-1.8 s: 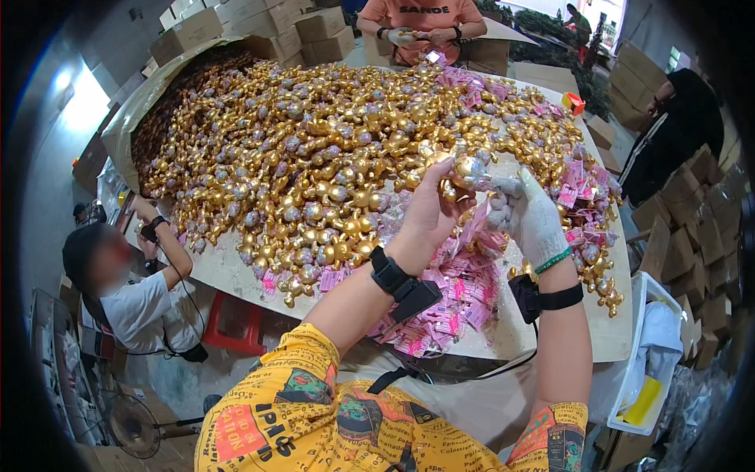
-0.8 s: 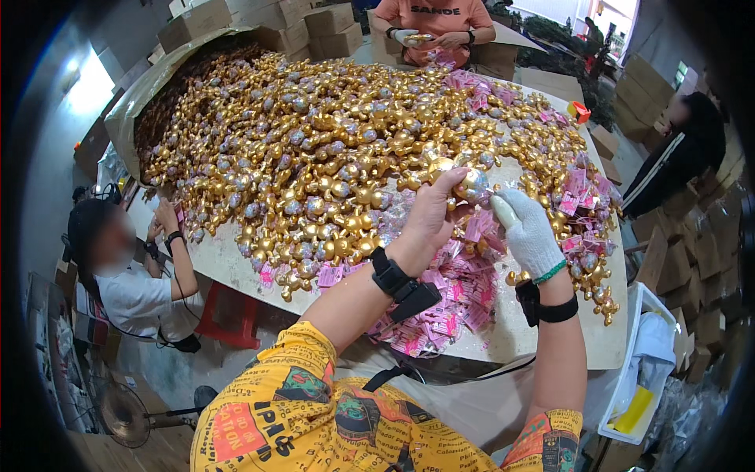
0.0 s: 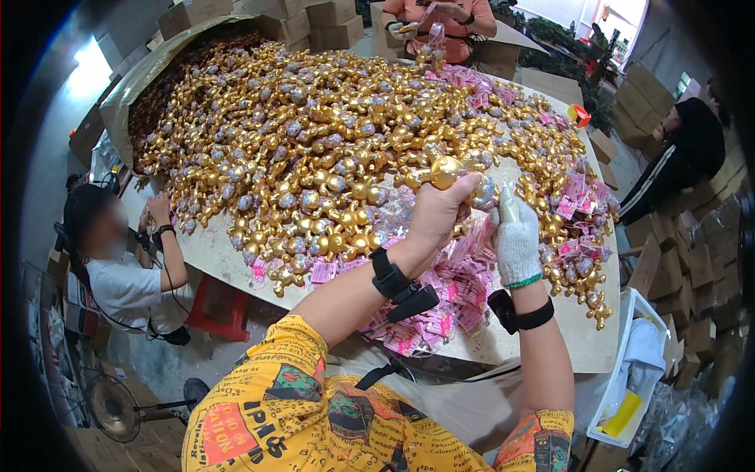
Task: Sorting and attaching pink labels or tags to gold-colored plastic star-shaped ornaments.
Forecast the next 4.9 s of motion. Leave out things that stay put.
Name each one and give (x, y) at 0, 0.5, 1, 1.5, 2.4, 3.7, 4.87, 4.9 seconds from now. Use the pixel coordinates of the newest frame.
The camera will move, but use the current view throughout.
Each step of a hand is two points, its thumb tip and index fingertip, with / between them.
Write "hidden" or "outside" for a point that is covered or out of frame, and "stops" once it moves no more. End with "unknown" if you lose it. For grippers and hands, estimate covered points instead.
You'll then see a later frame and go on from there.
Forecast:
gold bear ornament with glittery head: (458, 178) (456, 181) (467, 177) (493, 151) hidden hidden hidden hidden
bunch of pink tags with gold ornaments: (475, 238) (476, 237) (478, 244) (485, 248) (490, 193) (496, 236) (474, 234) (475, 233)
left hand: (474, 176)/(470, 186) (471, 178)/(472, 189) (492, 190)/(489, 193) (514, 219)/(510, 204) (530, 143)/(525, 143) (438, 174)/(436, 167) (461, 176)/(464, 176) (467, 181)/(469, 181)
right hand: (491, 210)/(492, 197) (497, 193)/(492, 218) (506, 198)/(496, 213) (534, 174)/(524, 188) (489, 227)/(493, 212) (546, 183)/(534, 166) (488, 200)/(482, 207) (490, 202)/(484, 204)

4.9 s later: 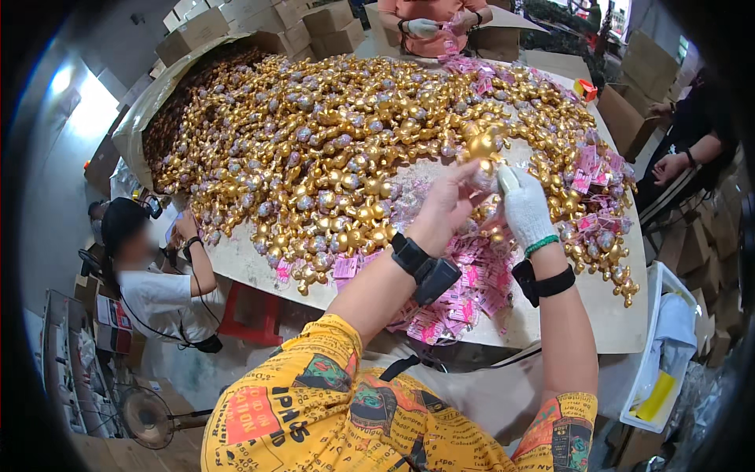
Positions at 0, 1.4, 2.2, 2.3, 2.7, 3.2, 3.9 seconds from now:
bunch of pink tags with gold ornaments: (487, 215) (493, 216) (496, 217) (495, 217) (493, 221) (489, 233) hidden
gold bear ornament with glittery head: (484, 156) (468, 164) (466, 165) (464, 167) (464, 171) (464, 169) hidden
left hand: (473, 163)/(476, 163) (481, 157)/(479, 155) (478, 158)/(481, 157) (479, 161)/(482, 160) (480, 168)/(482, 165) (491, 169)/(485, 159) (384, 234)/(379, 214)
right hand: (498, 181)/(494, 185) (520, 165)/(507, 191) (524, 165)/(509, 191) (514, 172)/(506, 189) (514, 170)/(500, 189) (518, 165)/(507, 187) unknown

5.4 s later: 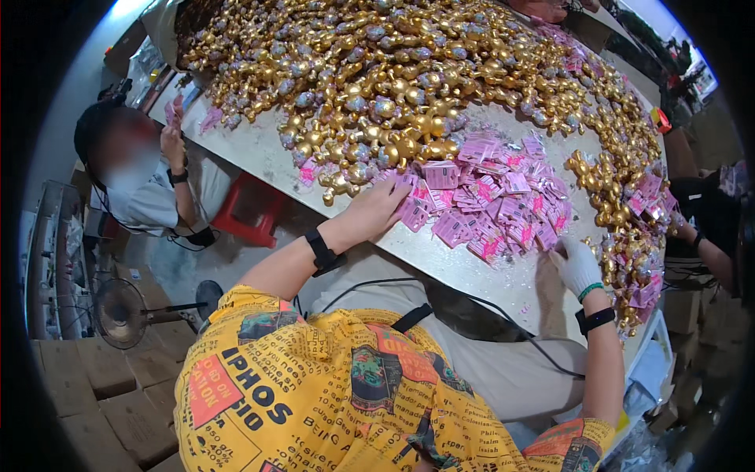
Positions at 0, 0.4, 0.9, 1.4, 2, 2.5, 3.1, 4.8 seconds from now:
small bunch of pink string tags: hidden hidden hidden (536, 176) (558, 190) (541, 166) (547, 198) (557, 231)
pile of pink paper tags: (490, 201) (512, 208) (526, 202) stops
left hand: (401, 212)/(408, 188) (505, 181)/(506, 166) (553, 187)/(552, 185) (586, 149)/(582, 160) (587, 152)/(580, 183) (572, 119)/(572, 153) (588, 188)/(584, 184) (469, 93)/(457, 71)
right hand: (554, 253)/(560, 251) (590, 213)/(586, 220) (621, 231)/(617, 234) (606, 215)/(603, 209) (598, 204)/(594, 193) (565, 208)/(564, 200) (598, 203)/(592, 190) (608, 201)/(590, 197)

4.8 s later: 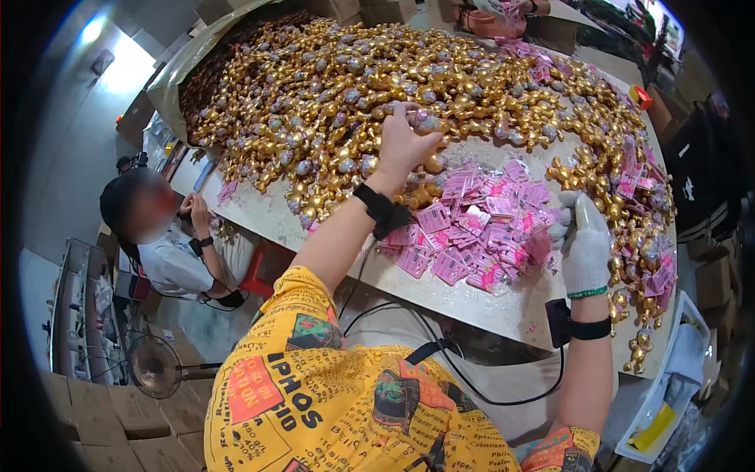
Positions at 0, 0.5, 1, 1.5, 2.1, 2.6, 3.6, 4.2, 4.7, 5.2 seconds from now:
gold bear ornament with glittery head: (429, 142) (539, 192) (518, 169) (528, 185) (526, 186) (527, 195) (525, 193) (535, 189) stops
left hand: (437, 134)/(422, 116) (533, 185)/(528, 182) (525, 177)/(529, 177) (544, 184)/(544, 185) (544, 178)/(545, 180) (543, 191)/(546, 188) (553, 201)/(553, 194) (547, 178)/(551, 179) stops
right hand: (583, 197)/(564, 199) (568, 204)/(551, 210) (566, 203)/(551, 214) (568, 202)/(554, 212) (570, 205)/(556, 215) (569, 207)/(553, 221) (573, 203)/(566, 225) (581, 200)/(573, 220) (574, 208)/(567, 220) (583, 206)/(568, 222)

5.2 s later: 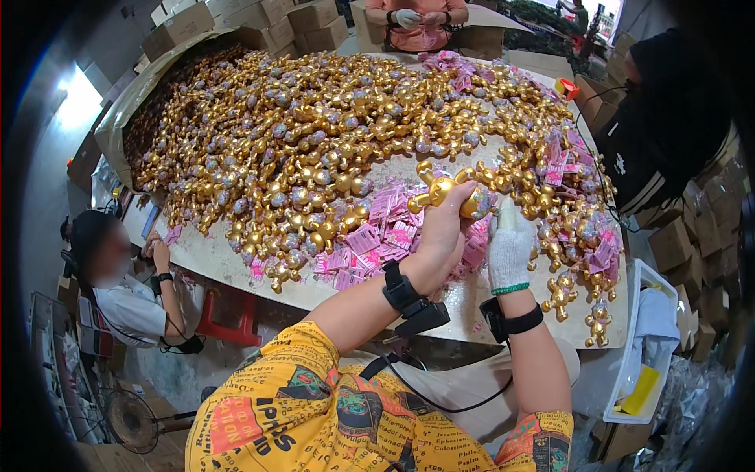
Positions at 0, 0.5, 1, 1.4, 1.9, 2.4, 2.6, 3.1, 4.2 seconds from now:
small bunch of pink string tags: (474, 249) (469, 252) (465, 254) (471, 246) (474, 248) (472, 233) (473, 220) (473, 199) (470, 273)
gold bear ornament with glittery head: (454, 195) (452, 199) (447, 208) (463, 188) (540, 166) (531, 172) (514, 198) (497, 239) (499, 257)
left hand: (465, 184)/(470, 183) (466, 192)/(469, 186) (471, 205)/(472, 199) (486, 197)/(487, 187) (471, 260)/(474, 241) (461, 215)/(462, 212) (465, 200)/(457, 194) (482, 169)/(480, 183) (520, 208)/(514, 195)
right hand: (503, 202)/(493, 220) (501, 203)/(492, 219) (502, 206)/(490, 220) (516, 196)/(510, 220) (573, 188)/(572, 220) (562, 192)/(552, 211) (527, 196)/(511, 200) (515, 209)/(511, 224) (510, 220)/(504, 199)

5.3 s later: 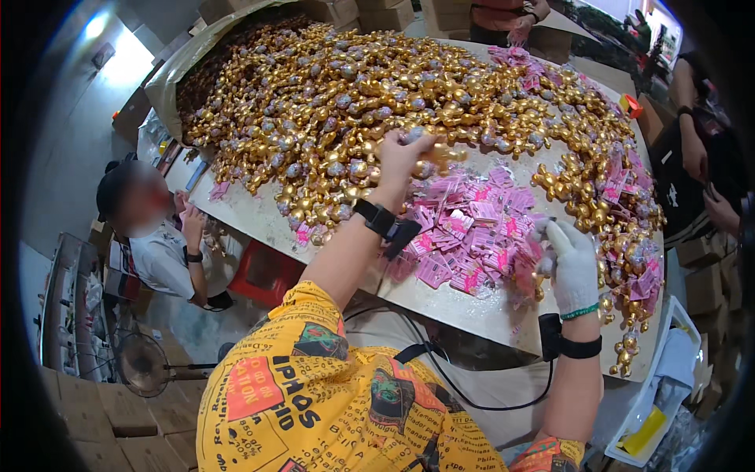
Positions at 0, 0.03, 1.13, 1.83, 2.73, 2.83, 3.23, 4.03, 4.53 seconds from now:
gold bear ornament with glittery head: (432, 149) (441, 148) (527, 184) (526, 191) (525, 193) (523, 193) (526, 200) stops
left hand: (433, 144)/(418, 139) (440, 139)/(427, 140) (538, 186)/(539, 184) (540, 185)/(540, 185) (546, 195)/(543, 192) (546, 196)/(542, 193) (547, 201)/(546, 198) (540, 192)/(537, 190) (544, 198)/(542, 199)
right hand: (556, 225)/(541, 225) (553, 226)/(538, 227) (548, 230)/(550, 220) (565, 215)/(551, 225) (572, 215)/(555, 228) (571, 216)/(554, 229) (576, 219)/(558, 237) (579, 216)/(565, 234) (574, 217)/(559, 232)

